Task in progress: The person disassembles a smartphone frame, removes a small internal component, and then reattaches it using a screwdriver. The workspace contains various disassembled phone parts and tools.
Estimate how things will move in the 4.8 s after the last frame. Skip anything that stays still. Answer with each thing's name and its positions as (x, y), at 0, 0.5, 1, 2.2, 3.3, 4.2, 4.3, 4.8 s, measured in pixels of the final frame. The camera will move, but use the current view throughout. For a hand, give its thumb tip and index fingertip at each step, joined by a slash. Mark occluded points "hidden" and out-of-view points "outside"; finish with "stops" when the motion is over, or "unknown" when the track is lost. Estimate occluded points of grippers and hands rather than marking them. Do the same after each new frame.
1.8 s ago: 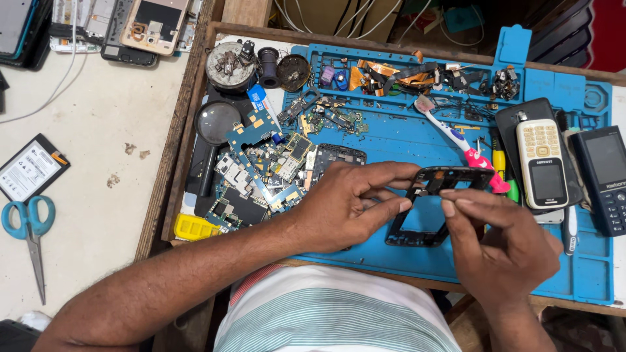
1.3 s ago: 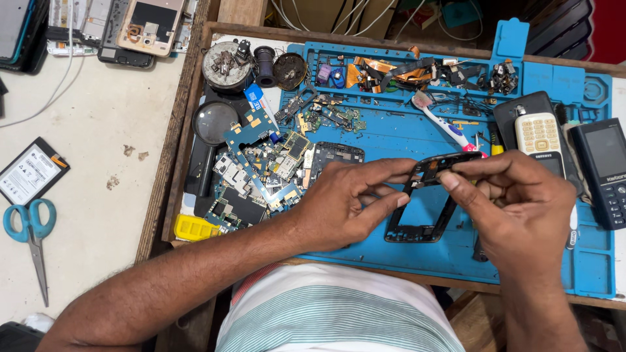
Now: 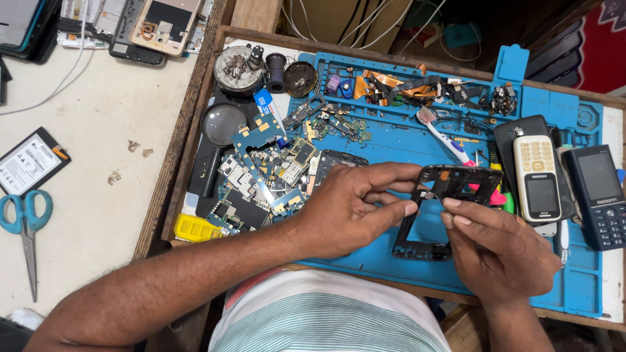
black smartphone frame: (445, 212) (434, 209) (432, 203) (445, 196) (437, 194) (444, 186) (443, 185) (437, 183)
small thin metal strip: (436, 198) hidden hidden (441, 189) (435, 179) (436, 182) (436, 183) (431, 175)
left hand: (407, 209)/(424, 172) (402, 210)/(419, 177) (399, 203)/(418, 168) (404, 201)/(417, 170) (400, 185)/(404, 146) (403, 193)/(404, 148) (403, 193)/(405, 148) (399, 187)/(404, 144)
right hand: (447, 208)/(466, 218) (450, 200)/(470, 204) (446, 183)/(464, 170) (457, 194)/(478, 189) (450, 187)/(469, 188) (449, 187)/(460, 209) (448, 190)/(459, 209) (445, 182)/(461, 196)

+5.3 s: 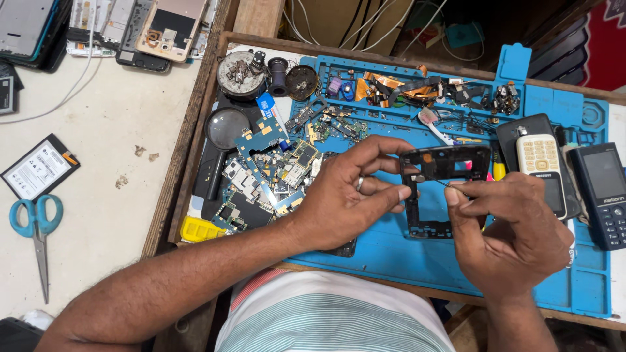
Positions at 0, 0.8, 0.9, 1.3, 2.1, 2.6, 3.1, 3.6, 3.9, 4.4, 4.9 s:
black smartphone frame: (444, 191) (435, 204) (432, 207) (427, 195) (429, 206) (422, 214) (424, 200) (424, 206) (429, 209) (430, 209) (422, 209)
small thin metal strip: (440, 183) hidden hidden hidden hidden hidden (424, 182) (429, 191) (432, 196) (433, 197) hidden
left hand: (399, 191)/(409, 150) (402, 204)/(425, 162) (401, 203)/(423, 161) (396, 194)/(408, 149) (394, 199)/(417, 155) (392, 199)/(413, 159) (394, 195)/(407, 152) (397, 197)/(418, 152) (400, 203)/(418, 155) (402, 206)/(421, 158) (398, 209)/(425, 165)
right hand: (450, 186)/(466, 205) (457, 195)/(473, 204) (452, 194)/(471, 203) (425, 197)/(434, 212) (442, 195)/(460, 207) (440, 228)/(446, 235) (441, 189)/(457, 194) (439, 200)/(448, 214) (442, 203)/(462, 214) (441, 204)/(459, 222) (442, 204)/(453, 213)

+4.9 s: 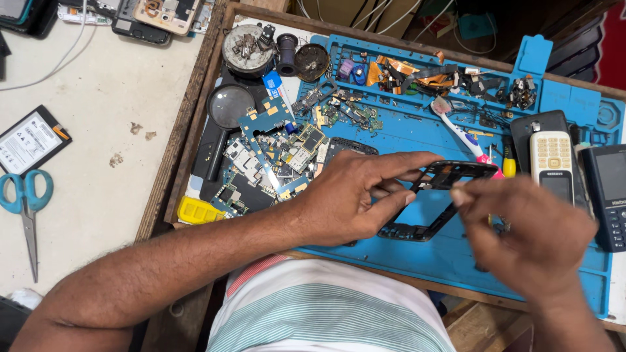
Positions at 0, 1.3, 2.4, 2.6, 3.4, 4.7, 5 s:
black smartphone frame: (434, 200) (455, 200) (426, 167) (436, 173) (467, 197) (444, 188) (445, 191)
left hand: (409, 199)/(440, 154) (404, 203)/(423, 161) (389, 182)/(404, 146) (397, 190)/(413, 155) (402, 208)/(433, 186) (410, 191)/(429, 163) (408, 201)/(432, 167)
right hand: (454, 195)/(467, 205) (514, 137)/(521, 134) (441, 204)/(451, 195) (434, 202)/(444, 196) (448, 221)/(457, 215) (434, 204)/(439, 191) (434, 216)/(440, 210)

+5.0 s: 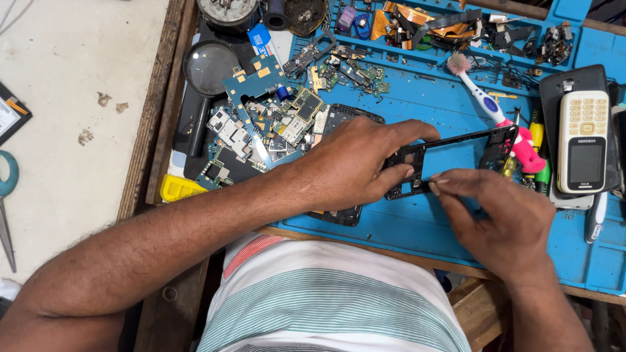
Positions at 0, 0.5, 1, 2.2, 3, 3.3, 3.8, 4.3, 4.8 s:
black smartphone frame: (451, 161) (451, 156) (458, 146) (476, 117) (483, 118) (489, 130) (493, 135) (489, 140) (478, 97)
small thin metal strip: hidden hidden hidden (465, 174) (469, 179) (470, 174) (466, 174) (457, 177) (450, 190)
left hand: (411, 173)/(437, 136) (408, 170)/(436, 137) (408, 165)/(422, 129) (420, 166)/(420, 130) (423, 170)/(420, 135) (423, 177)/(423, 140) (424, 179)/(423, 142) (419, 178)/(422, 143) (416, 150)/(416, 114)
right hand: (438, 188)/(444, 182) (434, 175)/(437, 162) (460, 187)/(470, 184) (476, 178)/(496, 190) (470, 189)/(487, 196) (484, 188)/(510, 199) (482, 184)/(508, 186) (477, 185)/(497, 187) (454, 197)/(464, 187)

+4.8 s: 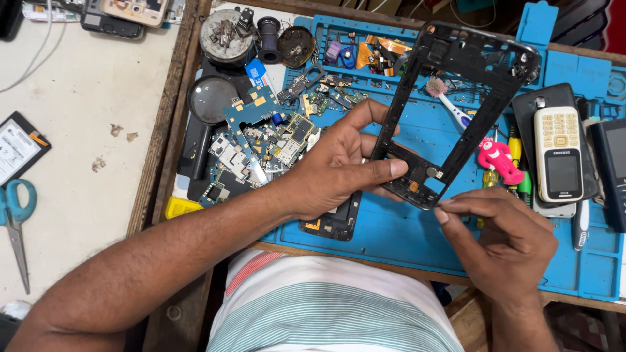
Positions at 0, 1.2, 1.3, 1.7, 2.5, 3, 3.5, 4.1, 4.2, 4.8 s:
black smartphone frame: (453, 115) (453, 119) (458, 130) (493, 159) (483, 162) (478, 160) (448, 151) (434, 110) (417, 95) (397, 129)
small thin metal strip: (433, 204) (411, 201) stops
left hand: (399, 168)/(398, 133) (400, 168)/(417, 127) (405, 176)/(422, 133) (408, 195)/(437, 154) (403, 202)/(434, 162) (402, 204)/(433, 166) (402, 190)/(425, 146) (399, 152)/(408, 87) (392, 141)/(397, 81) (382, 142)/(383, 82)
right hand: (442, 211)/(450, 201) (443, 186)/(462, 168) (449, 182)/(474, 158) (442, 182)/(462, 164) (438, 185)/(452, 155) (434, 183)/(448, 156) (448, 173)/(451, 147) (429, 180)/(447, 154) (427, 181)/(444, 156) (414, 168)/(417, 150)

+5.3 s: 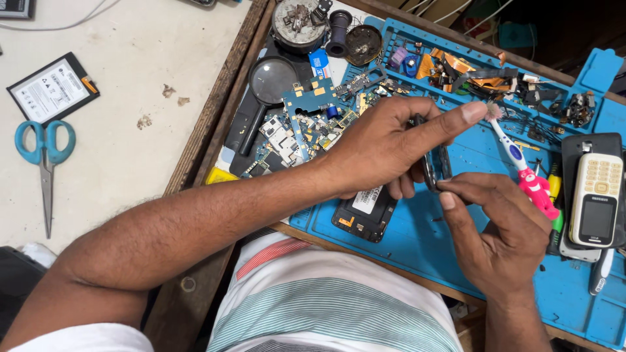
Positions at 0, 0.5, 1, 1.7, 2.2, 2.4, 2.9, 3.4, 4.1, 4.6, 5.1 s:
black smartphone frame: (432, 154) (434, 177) (441, 166) (453, 157) (483, 146) (497, 150) (480, 153) (482, 173) (498, 192) (506, 189) hidden
translucent yellow screwdriver: (544, 221) (544, 221) (544, 221) (544, 221) (544, 221) (538, 219) (526, 215) (540, 253) (474, 223) (474, 211) hidden
left hand: (475, 111)/(436, 159) (499, 173)/(475, 167) (499, 195)/(451, 178) (488, 202)/(450, 181) (477, 222)/(478, 175) (467, 194)/(472, 163) (424, 187)/(474, 127) (423, 201)/(457, 158) (426, 205)/(459, 185) (420, 206)/(452, 193) (417, 201)/(447, 190)
right hand: (445, 192)/(450, 184) (437, 203)/(445, 184) (429, 205)/(449, 181) (440, 198)/(451, 188) (441, 196)/(453, 180) (471, 196)/(488, 179) (515, 241)/(539, 219) (524, 257)/(538, 236) (481, 255)/(489, 234) (494, 247)/(482, 226) (493, 215)/(472, 195)

